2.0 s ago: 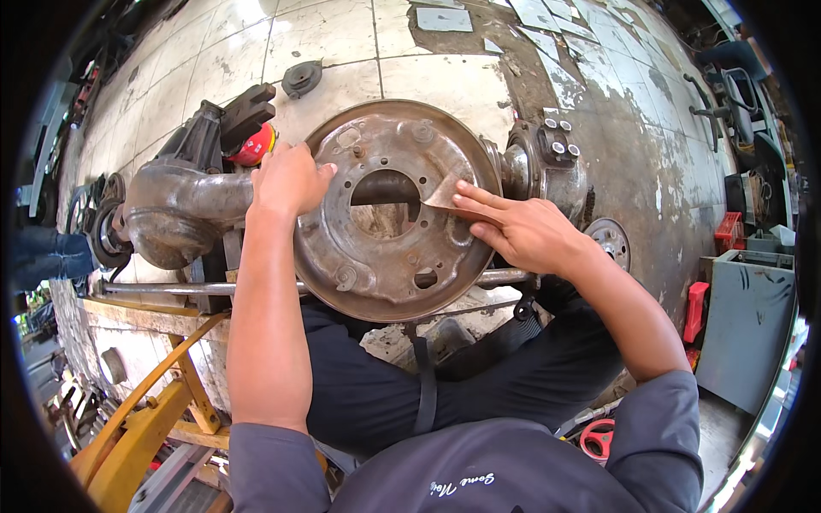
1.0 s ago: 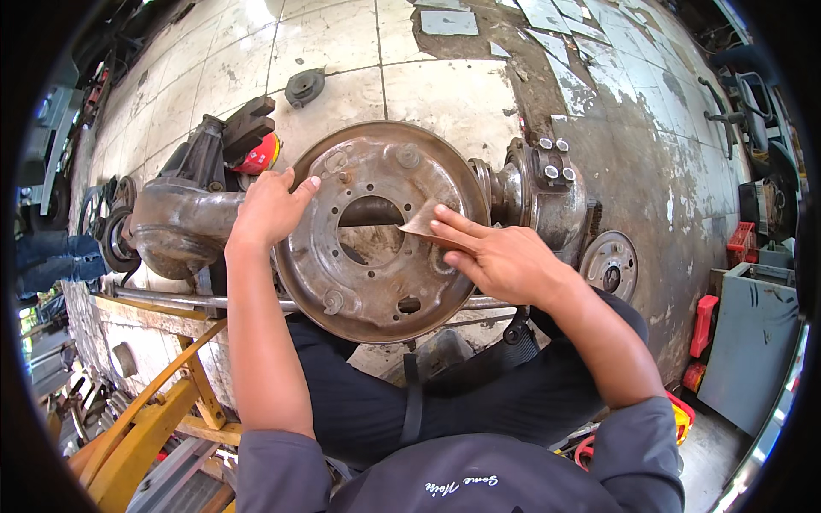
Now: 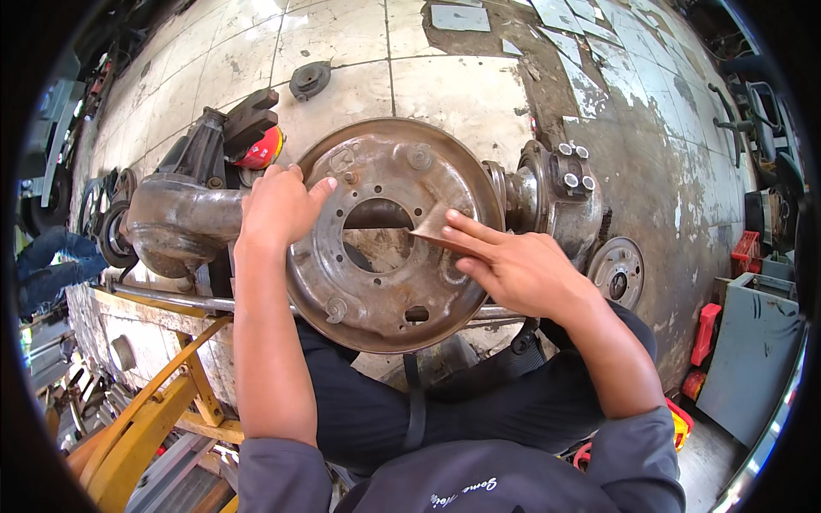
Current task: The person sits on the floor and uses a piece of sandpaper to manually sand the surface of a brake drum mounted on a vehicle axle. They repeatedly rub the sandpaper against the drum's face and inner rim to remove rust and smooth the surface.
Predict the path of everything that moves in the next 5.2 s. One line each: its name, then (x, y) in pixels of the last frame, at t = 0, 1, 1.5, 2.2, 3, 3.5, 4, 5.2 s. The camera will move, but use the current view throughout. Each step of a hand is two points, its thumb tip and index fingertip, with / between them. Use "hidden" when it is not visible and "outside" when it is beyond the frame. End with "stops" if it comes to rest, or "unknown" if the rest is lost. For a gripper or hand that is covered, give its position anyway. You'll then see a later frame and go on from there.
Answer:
piece of reddish-brown sandpaper: (436, 227) (414, 269) (439, 241) (431, 229) (439, 228) (428, 219) (435, 221) (435, 226)
right hand: (463, 264)/(455, 237) (450, 306)/(429, 259) (466, 278)/(453, 234) (463, 262)/(449, 231) (466, 260)/(455, 232) (468, 252)/(455, 232) (466, 253)/(454, 232) (474, 257)/(458, 238)

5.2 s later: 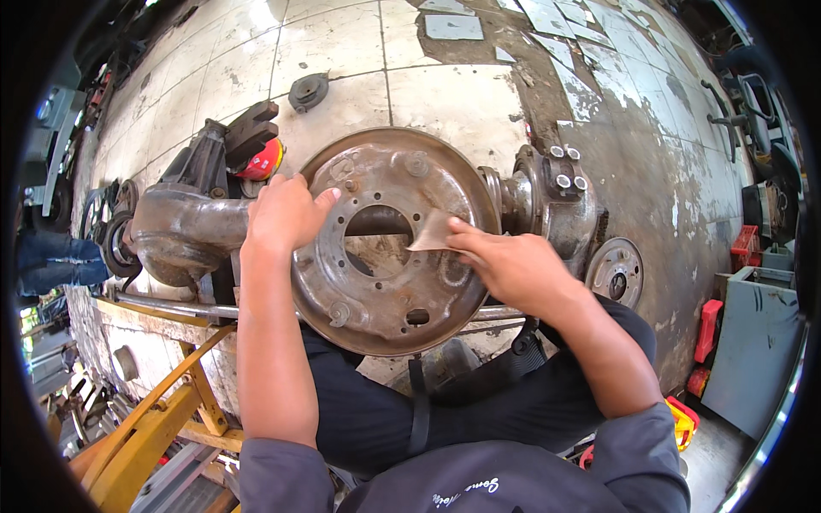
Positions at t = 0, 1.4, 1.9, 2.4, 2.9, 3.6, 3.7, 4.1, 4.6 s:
piece of reddish-brown sandpaper: (432, 232) (422, 188) (419, 198) (421, 192) (411, 188) (416, 200) (414, 185) (417, 204) (416, 198)
left hand: (333, 193)/(293, 191) (437, 243)/(441, 214) (442, 251)/(443, 214) (446, 242)/(446, 206) (442, 235)/(440, 198) (448, 244)/(444, 207) (447, 236)/(443, 199) (448, 253)/(444, 215) (451, 249)/(445, 212)
right hand: (470, 260)/(455, 243) (537, 165)/(551, 123) (525, 174)/(543, 126) (529, 169)/(546, 127) (532, 163)/(547, 123) (519, 171)/(534, 128) (517, 169)/(533, 126) (515, 178)/(531, 131) (521, 174)/(536, 130)

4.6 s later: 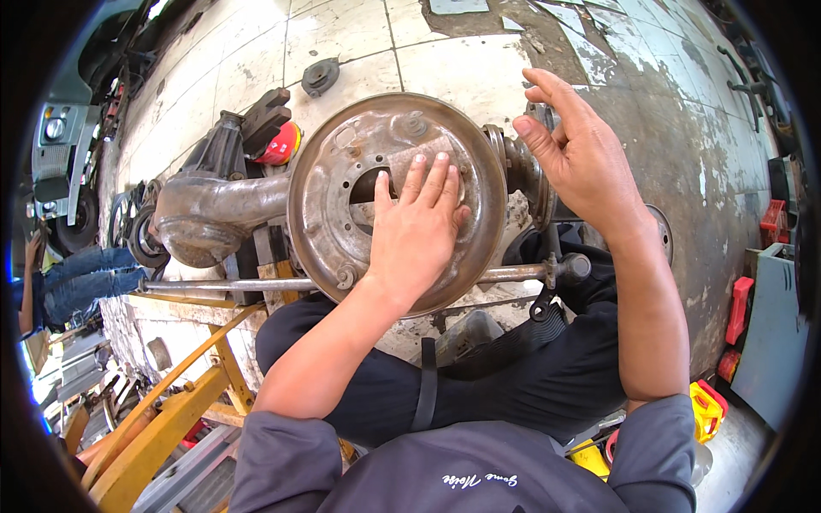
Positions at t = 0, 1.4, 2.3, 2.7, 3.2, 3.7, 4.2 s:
piece of reddish-brown sandpaper: (421, 159) (415, 147) (442, 159) (422, 144) (446, 186) (447, 167) (444, 176)
left hand: (459, 208)/(452, 171) (450, 195)/(448, 161) (422, 157)/(408, 118) (420, 140)/(426, 135) (447, 165)/(435, 172) (447, 152)/(430, 162) (448, 161)/(428, 168)
right hand: (516, 120)/(531, 78) (504, 128)/(520, 74) (462, 193)/(461, 122) (449, 181)/(460, 144) (526, 107)/(518, 98) (525, 108)/(517, 96) (527, 112)/(524, 96)

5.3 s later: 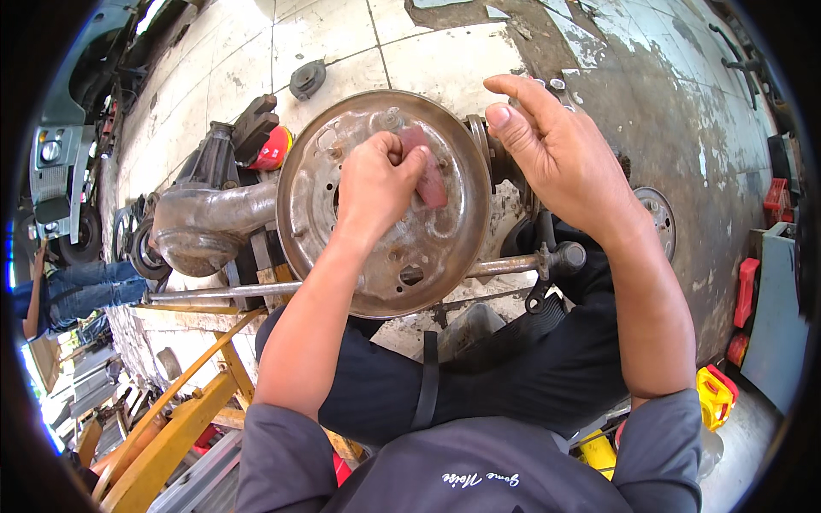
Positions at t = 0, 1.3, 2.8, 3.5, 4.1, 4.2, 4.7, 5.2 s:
piece of reddish-brown sandpaper: (425, 168) (433, 173) (438, 191) (440, 196) (431, 175) (443, 195) (427, 171) (443, 213)
left hand: (429, 162)/(416, 173) (426, 155)/(410, 166) (434, 165)/(418, 172) (438, 174)/(423, 183) (429, 160)/(418, 170) (435, 173)/(421, 182) (428, 157)/(416, 172) (435, 182)/(421, 193)
right hand: (492, 115)/(497, 92) (503, 114)/(512, 92) (572, 156)/(590, 147) stops

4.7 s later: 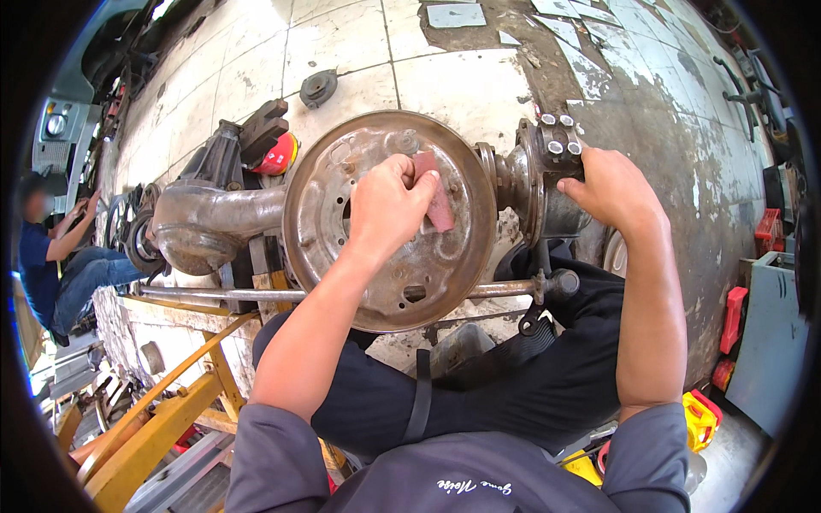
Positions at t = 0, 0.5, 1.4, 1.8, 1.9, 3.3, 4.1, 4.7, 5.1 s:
piece of reddish-brown sandpaper: (435, 192) (446, 234) (437, 201) (434, 197) (445, 206) (464, 162) (440, 172) (436, 185) (461, 231)
left hand: (437, 180)/(424, 193) (442, 204)/(427, 214) (436, 186)/(424, 196) (439, 183)/(424, 192) (443, 192)/(428, 199) (459, 172)/(444, 176) (446, 172)/(432, 182) (440, 170)/(429, 184) (458, 205)/(443, 219)

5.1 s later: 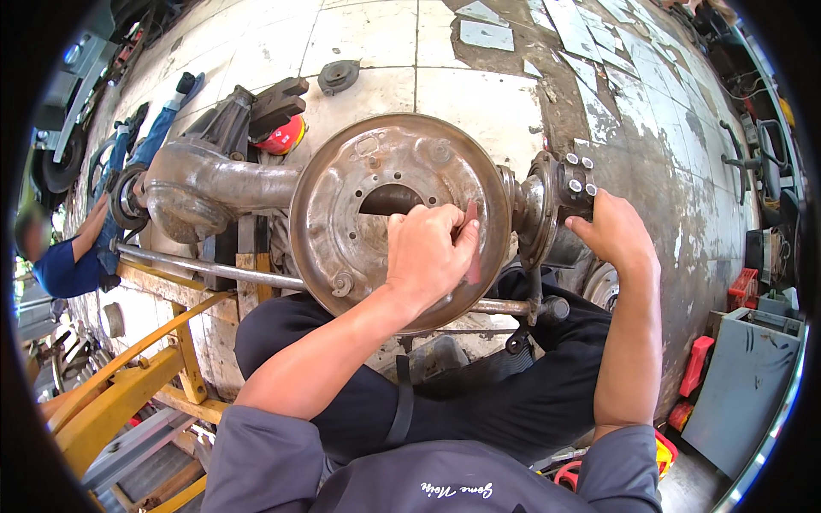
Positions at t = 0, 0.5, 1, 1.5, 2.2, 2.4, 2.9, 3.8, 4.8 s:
piece of reddish-brown sandpaper: (472, 244) (467, 237) (465, 232) (465, 229) (469, 156) (493, 165) (475, 182) (489, 179) (483, 185)
left hand: (474, 218)/(456, 229) (469, 215)/(451, 223) (470, 213)/(452, 220) (469, 207)/(453, 214) (478, 152)/(470, 153) (482, 168)/(453, 161) (423, 141)/(397, 130) (397, 131)/(380, 125) (403, 136)/(382, 127)
right hand: (571, 222)/(596, 215) (570, 223)/(595, 214) (570, 224)/(596, 215) (572, 223)/(595, 213) (492, 210)/(491, 156) (518, 193)/(509, 150) (486, 188)/(489, 175) (502, 187)/(501, 181) (497, 188)/(495, 182)

